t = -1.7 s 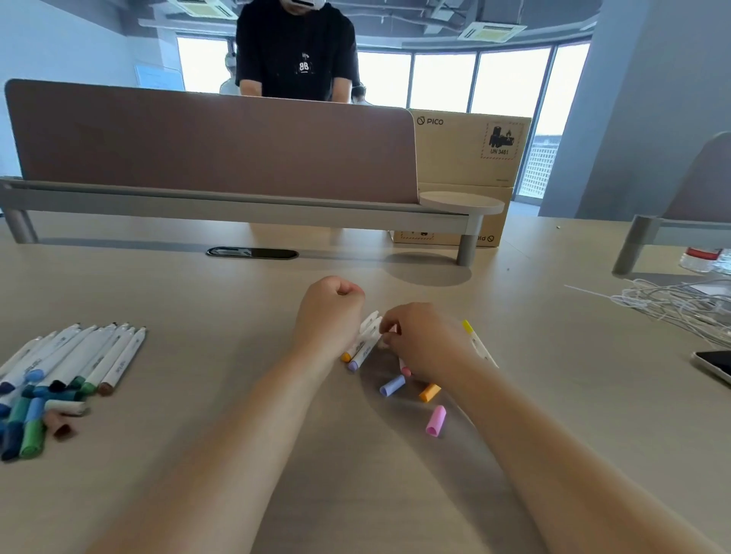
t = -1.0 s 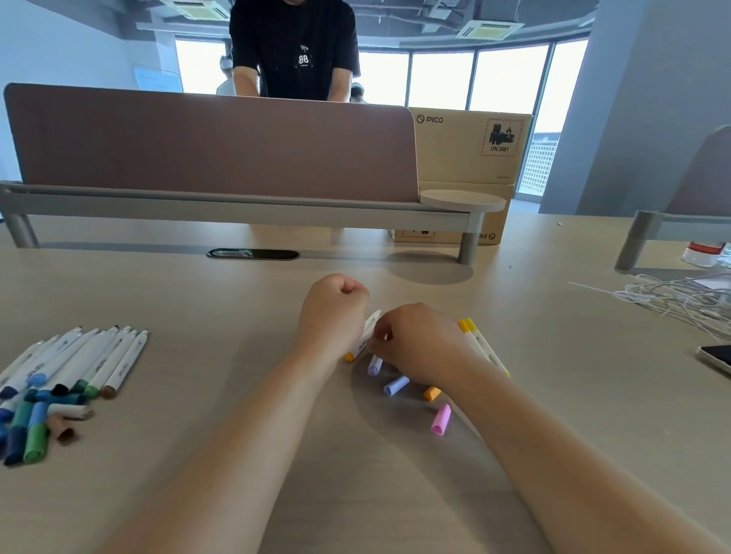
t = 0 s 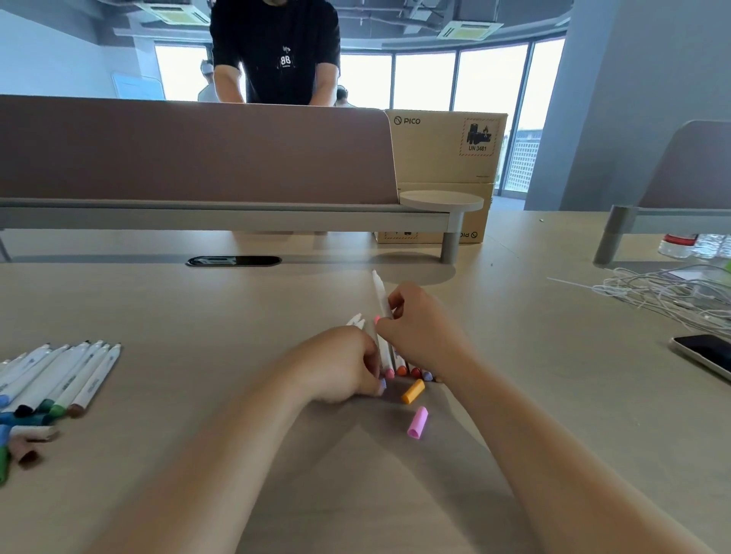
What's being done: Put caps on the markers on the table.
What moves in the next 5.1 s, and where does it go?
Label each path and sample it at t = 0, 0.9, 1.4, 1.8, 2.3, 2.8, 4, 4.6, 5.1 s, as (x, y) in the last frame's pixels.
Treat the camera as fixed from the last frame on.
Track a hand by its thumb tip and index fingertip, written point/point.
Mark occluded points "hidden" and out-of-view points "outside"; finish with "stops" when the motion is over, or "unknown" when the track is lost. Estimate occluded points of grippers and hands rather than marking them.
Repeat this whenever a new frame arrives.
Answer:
white marker with lavender end: (383, 306) (359, 351) (365, 344) (368, 346) (382, 348) (380, 362) stops
lavender cap: (382, 386) (329, 305) (335, 309) (340, 302) (370, 314) hidden (379, 328) stops
white marker with orange end: (360, 324) (360, 324) (360, 324) (360, 324) (360, 324) (345, 342) (344, 297) (369, 313) (380, 326)
orange cap: (412, 391) (412, 391) (412, 391) (412, 391) (412, 391) (412, 391) (402, 390) (412, 283) (416, 285)
left hand: (387, 385)/(373, 384) (322, 303)/(330, 299) (322, 305)/(325, 298) (329, 300)/(338, 297) (325, 297)/(341, 293) (339, 322)/(349, 328) (336, 313)/(343, 329) (363, 333)/(364, 328) (372, 345)/(376, 337)
right hand: (378, 320)/(386, 310) (355, 338)/(351, 352) (354, 324)/(352, 343) (353, 323)/(354, 341) (372, 322)/(373, 315) (362, 331)/(365, 332) (400, 394)/(404, 378) (418, 288)/(407, 264) (429, 269)/(424, 267)

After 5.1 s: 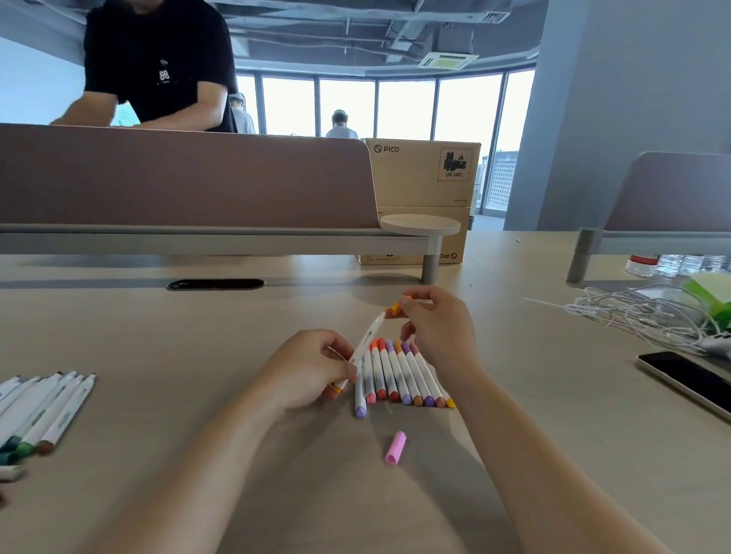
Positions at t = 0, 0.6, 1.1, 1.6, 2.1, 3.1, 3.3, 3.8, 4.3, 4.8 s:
white marker with orange end: (359, 352) (359, 349) (344, 347) (347, 385) (331, 391) stops
orange cap: (394, 310) (384, 318) (364, 312) (359, 347) (346, 355) stops
white marker with pink end: (309, 367) (309, 367) (309, 367) (309, 367) (324, 358) (327, 325) (341, 330) (318, 395) (338, 427) (336, 423)
pink cap: (395, 448) (395, 448) (395, 448) (395, 448) (395, 448) (395, 448) (395, 448) (396, 450) (383, 353) (364, 361)
left hand: (351, 370)/(355, 362) (352, 348)/(356, 355) (340, 342)/(342, 359) (353, 359)/(339, 369) (301, 355)/(306, 356) (320, 349)/(322, 363) (340, 358)/(328, 362) (310, 426)/(310, 425) (323, 454)/(328, 446) (324, 445)/(326, 440)
right hand: (406, 294)/(401, 293) (392, 303)/(386, 301) (380, 315)/(382, 286) (375, 323)/(367, 331) (362, 334)/(355, 347) (358, 340)/(363, 353) (379, 367)/(400, 377) (372, 430)/(381, 441) (394, 341)/(386, 346) (375, 352)/(367, 353)

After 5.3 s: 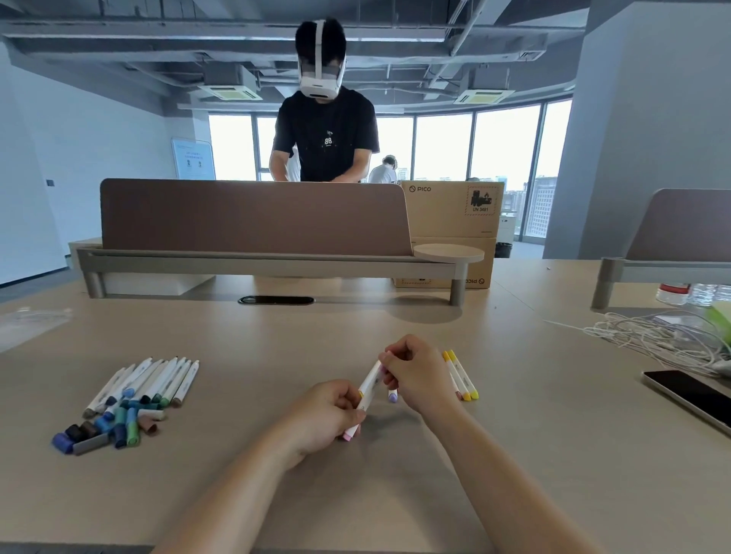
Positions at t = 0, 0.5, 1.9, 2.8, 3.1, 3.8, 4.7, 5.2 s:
white marker with pink end: (364, 399) (345, 368) (373, 382) stops
pink cap: (383, 360) (355, 338) (373, 358) stops
white marker with light brown end: (186, 383) (186, 383) (186, 383) (194, 382) (192, 384) (130, 380) (154, 379) (184, 374)
light brown cap: (147, 425) (147, 425) (147, 425) hidden hidden (117, 348) (150, 352) (178, 347)
left hand: (357, 415)/(359, 413) (339, 379)/(342, 393) (164, 359)/(171, 370) (148, 414)/(138, 414) (157, 416)/(149, 409) (108, 352)/(113, 336) (140, 348)/(144, 338) (122, 350)/(124, 323)
right hand: (385, 355)/(387, 360) (383, 352)/(375, 356) (201, 370)/(194, 385) (196, 388)/(198, 393) (201, 394)/(203, 401) (132, 378)/(130, 386) (154, 371)/(150, 384) (186, 369)/(189, 369)

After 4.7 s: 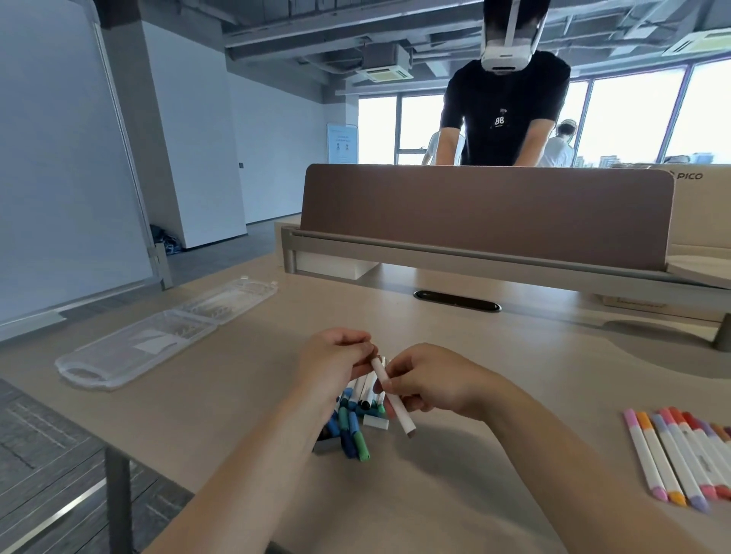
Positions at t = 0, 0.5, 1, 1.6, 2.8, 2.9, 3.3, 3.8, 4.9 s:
white marker with light brown end: (394, 397) (411, 392) (409, 419) (409, 419) (409, 419) (409, 419) (409, 419) (409, 419) hidden
light brown cap: (372, 355) (392, 352) hidden hidden hidden hidden hidden hidden hidden
white marker with black end: hidden (371, 383) (371, 383) (361, 375) (346, 403) (347, 409) (356, 418) (405, 395) hidden
black cap: (313, 429) (313, 429) (313, 429) (313, 429) (302, 371) (306, 370) (319, 387) (376, 356) hidden
left hand: (367, 350)/(370, 339) (352, 350)/(350, 319) (337, 354)/(350, 346) (318, 367)/(326, 365) (288, 377)/(300, 365) (291, 375)/(296, 370) (312, 376)/(318, 380) (332, 362)/(337, 353) (351, 387)/(356, 390)
right hand: (386, 383)/(380, 395) (404, 381)/(407, 381) (377, 373)/(392, 380) (369, 377)/(371, 384) (336, 397)/(341, 401) (336, 402)/(342, 408) (338, 408)/(336, 411) (395, 385)/(403, 405) (395, 390)/(391, 389)

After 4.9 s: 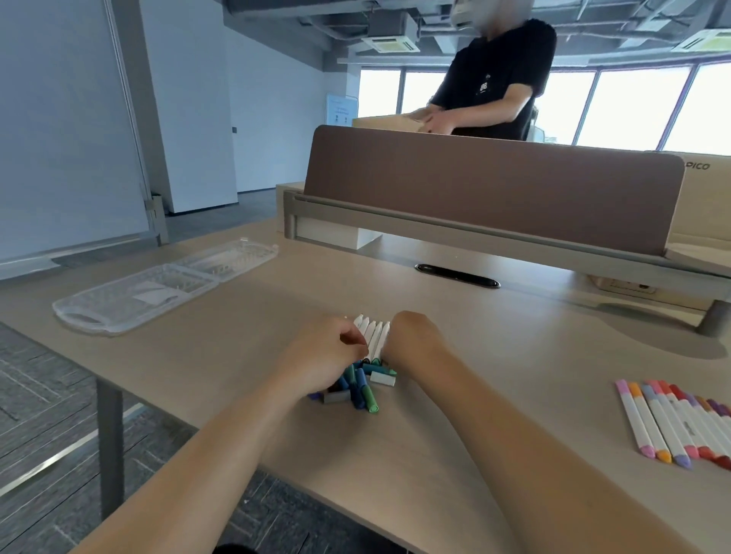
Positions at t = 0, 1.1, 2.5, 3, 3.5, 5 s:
white marker with light green end: hidden (382, 383) (420, 368) (422, 373) (425, 378) hidden
light green cap: (370, 400) (341, 324) (407, 337) hidden hidden hidden
white marker with teal green end: hidden hidden (382, 344) (370, 344) (392, 331) (382, 357)
teal green cap: (351, 375) (351, 375) (351, 375) (351, 375) hidden (344, 322)
left hand: (363, 343)/(367, 346) (334, 315)/(341, 315) (352, 327)/(367, 321) (351, 337)/(356, 338) (346, 369)/(337, 373) (341, 313)/(347, 306)
right hand: (401, 351)/(399, 349) (374, 373)/(381, 384) (430, 355)/(425, 352) (386, 353)/(385, 350) (392, 347)/(397, 348) (367, 350)/(367, 355)

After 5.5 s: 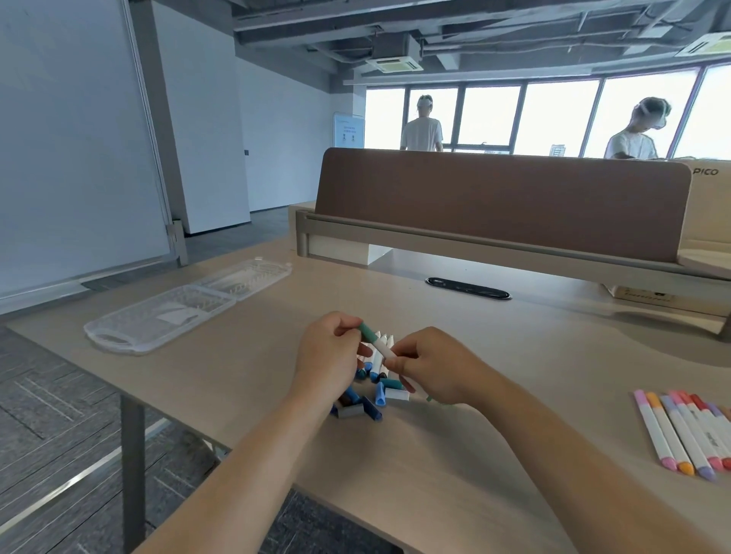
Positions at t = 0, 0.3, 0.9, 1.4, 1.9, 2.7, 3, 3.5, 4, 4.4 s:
white marker with teal green end: (401, 369) (426, 371) (428, 381) (431, 390) (431, 390) hidden hidden hidden hidden hidden
teal green cap: (368, 332) (402, 332) hidden hidden hidden hidden hidden hidden (407, 349) hidden
white marker with dark brown end: hidden (383, 356) (383, 356) (395, 346) (386, 347) (379, 364) (378, 371) (391, 375) (408, 367) hidden
dark brown cap: (342, 397) (342, 397) (342, 397) (342, 397) (337, 374) (334, 345) (339, 348) (354, 344) (397, 351) hidden
left hand: (348, 329)/(363, 322) (350, 328)/(362, 325) (336, 333)/(351, 337) (340, 365)/(335, 373) (349, 389)/(340, 389) (322, 346)/(338, 337) (335, 345)/(343, 337) (339, 339)/(351, 331) (346, 342)/(364, 332) (333, 337)/(350, 331)
right hand: (385, 356)/(393, 376) (415, 352)/(420, 354) (396, 355)/(395, 358) (391, 351)/(394, 354) (387, 363)/(389, 368) (377, 372)/(375, 373) (378, 380)/(374, 380) (379, 366)/(388, 387) (414, 366)/(414, 361) (391, 354)/(390, 358)

